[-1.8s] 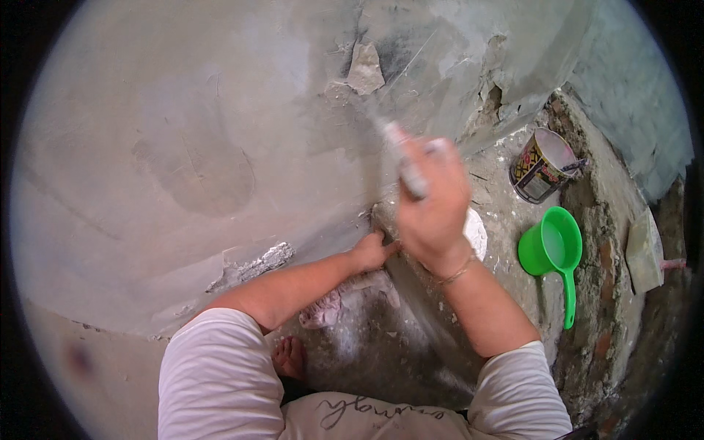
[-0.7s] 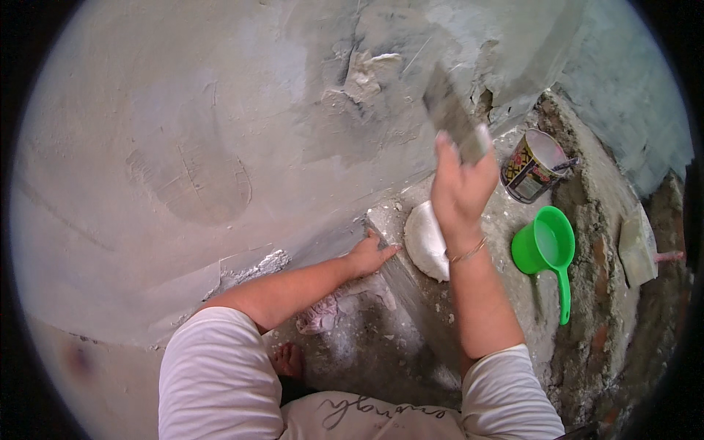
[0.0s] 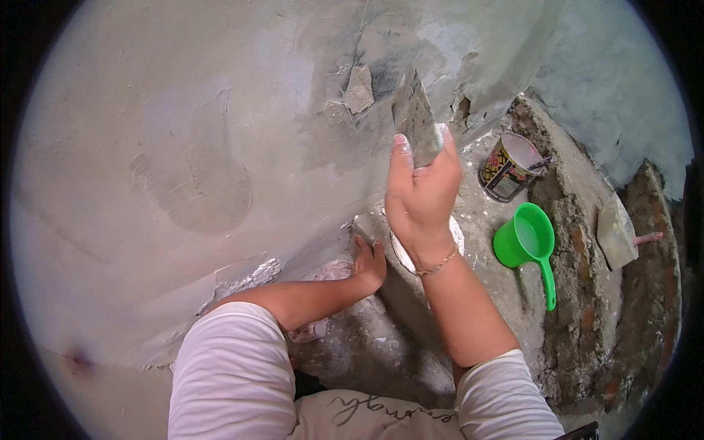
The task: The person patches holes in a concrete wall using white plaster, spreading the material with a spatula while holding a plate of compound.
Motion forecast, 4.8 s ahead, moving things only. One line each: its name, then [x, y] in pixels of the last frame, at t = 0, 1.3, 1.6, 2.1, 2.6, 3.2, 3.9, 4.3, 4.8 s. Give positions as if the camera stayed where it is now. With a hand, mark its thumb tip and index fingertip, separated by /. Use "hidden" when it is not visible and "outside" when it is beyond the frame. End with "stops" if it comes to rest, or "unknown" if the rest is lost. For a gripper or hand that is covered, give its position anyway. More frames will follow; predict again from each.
rectangular plastering trowel: [416, 119] [392, 165] [363, 113] [457, 92] [433, 141] [446, 106] [416, 82] [370, 172] [366, 81]
left hand: [380, 251]/[364, 236] [381, 244]/[355, 235] [380, 241]/[353, 234] [377, 241]/[350, 235] [381, 241]/[352, 233] [380, 244]/[352, 235] [381, 244]/[353, 235] [384, 246]/[357, 232] [379, 243]/[351, 235]
right hand: [402, 145]/[407, 113] [401, 187]/[392, 148] [380, 146]/[374, 98] [444, 125]/[449, 79] [420, 163]/[422, 141] [425, 137]/[428, 111] [403, 113]/[406, 70] [380, 199]/[376, 153] [388, 112]/[366, 70]

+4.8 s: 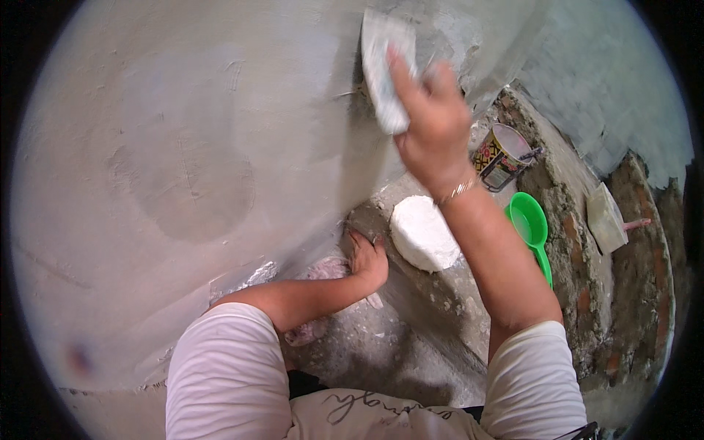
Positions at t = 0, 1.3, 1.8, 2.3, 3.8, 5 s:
rectangular plastering trowel: [387, 68] [420, 151] [478, 68] [448, 151] [431, 120] [368, 160]
right hand: [407, 102]/[391, 57] [406, 161]/[409, 159] [463, 96]/[468, 74] [431, 163]/[425, 164] [433, 135]/[436, 125] [385, 183]/[385, 141]

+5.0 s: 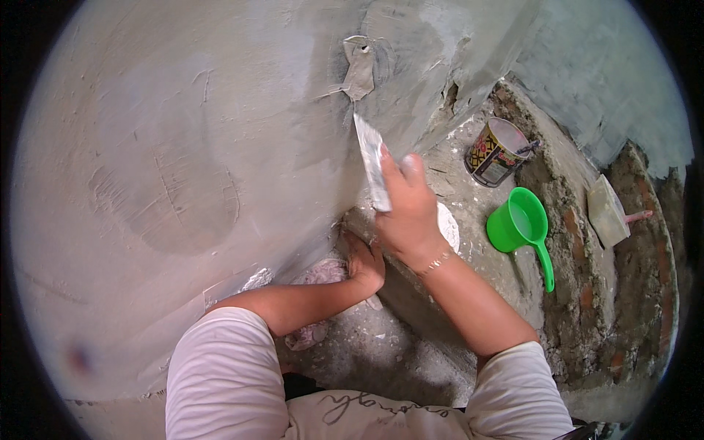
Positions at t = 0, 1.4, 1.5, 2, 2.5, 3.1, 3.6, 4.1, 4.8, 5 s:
rectangular plastering trowel: [373, 163] [358, 150] [356, 208] [436, 61] [459, 106] [464, 83] [445, 60] [373, 207] [373, 159] [392, 191]
left hand: [380, 244]/[353, 230] [388, 245]/[361, 230] [394, 252]/[373, 230] [384, 240]/[353, 232] stops
right hand: [391, 186]/[389, 144] [382, 174]/[372, 127] [381, 223]/[366, 185] [447, 102]/[440, 59] [423, 149]/[430, 106] [446, 113]/[450, 97] [446, 88]/[440, 39] [397, 212]/[377, 191] [396, 181]/[381, 143] [399, 202]/[395, 176]

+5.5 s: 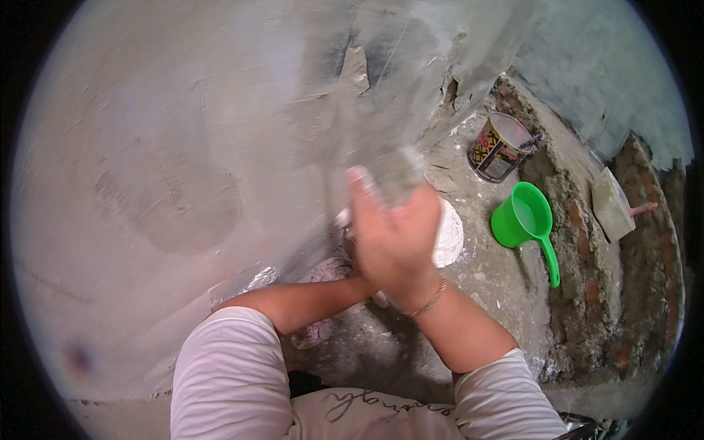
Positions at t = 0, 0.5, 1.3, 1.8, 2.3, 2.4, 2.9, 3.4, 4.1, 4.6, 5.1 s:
rectangular plastering trowel: [385, 163] [346, 153] [464, 23] [390, 168] [350, 177] [378, 208] [467, 162] [366, 101] [434, 246] [424, 254] [422, 250]
left hand: [384, 240]/[354, 229] [386, 240]/[357, 227] [374, 236]/[349, 229] [369, 243]/[349, 230] [357, 272]/[344, 253] [360, 281]/[351, 265] [375, 297]/[378, 265] unknown
right hand: [361, 175]/[363, 170] [346, 161]/[337, 109] [457, 42]/[452, 17] [413, 184]/[398, 152] [387, 191]/[365, 155] [404, 218]/[391, 190] [467, 179]/[465, 154] [391, 122]/[378, 82] [438, 262]/[439, 245] [426, 268]/[429, 250] [431, 270]/[431, 244]

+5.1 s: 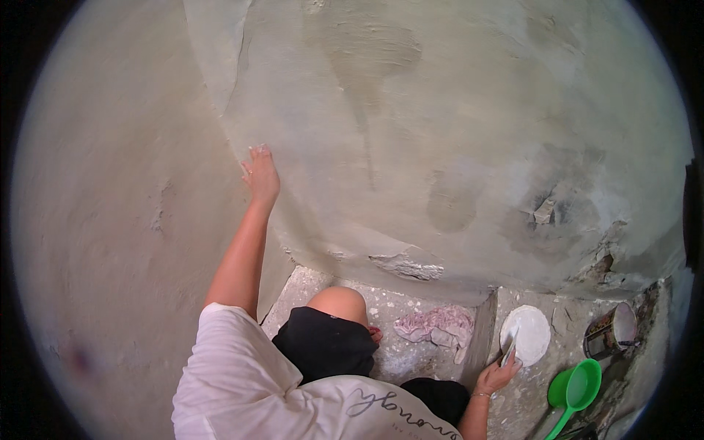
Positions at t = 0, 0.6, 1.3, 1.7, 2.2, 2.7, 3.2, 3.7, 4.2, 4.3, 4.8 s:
rectangular plastering trowel: [509, 348] [506, 347] [509, 352] [504, 351] [503, 352] [508, 353] [573, 230] [594, 241] [525, 250] [554, 260] [553, 238]
left hand: [269, 148]/[254, 147] [279, 144]/[259, 143] [276, 146]/[256, 145] [364, 217]/[357, 213] [425, 266]/[423, 268] [444, 268]/[444, 267] stops
right hand: [500, 364]/[517, 349] [496, 362]/[513, 347] [499, 366]/[513, 350] [496, 365]/[512, 348] [494, 363]/[509, 348] [501, 359]/[514, 346] [559, 254]/[571, 227] [584, 253]/[592, 245] [527, 262]/[537, 252] [549, 265]/[553, 263] [543, 247]/[548, 245]

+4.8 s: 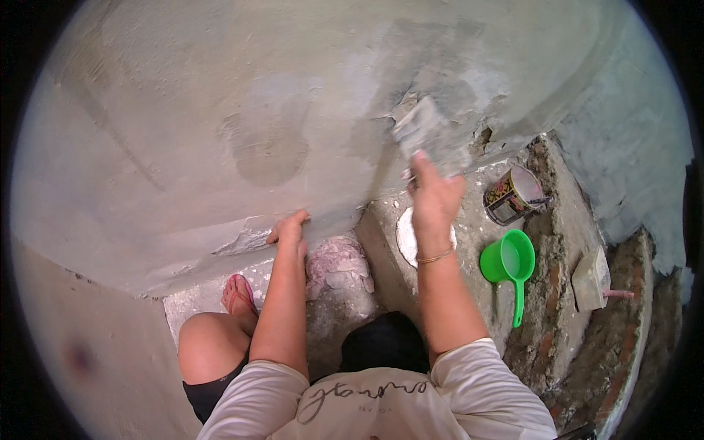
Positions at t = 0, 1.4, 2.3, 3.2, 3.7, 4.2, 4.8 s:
rectangular plastering trowel: [429, 136] [393, 189] [399, 186] [392, 116] [475, 102] [453, 84] [424, 120]
left hand: [304, 212]/[297, 213] [308, 212]/[304, 210] [306, 211]/[296, 216] [302, 211]/[298, 212] [304, 212]/[299, 213] [302, 211]/[297, 213] [305, 211]/[283, 226]
right hand: [420, 152]/[424, 146] [414, 206]/[395, 179] [419, 199]/[412, 169] [383, 148]/[404, 111] [456, 127]/[471, 91] [446, 123]/[450, 76] [444, 145]/[437, 107]

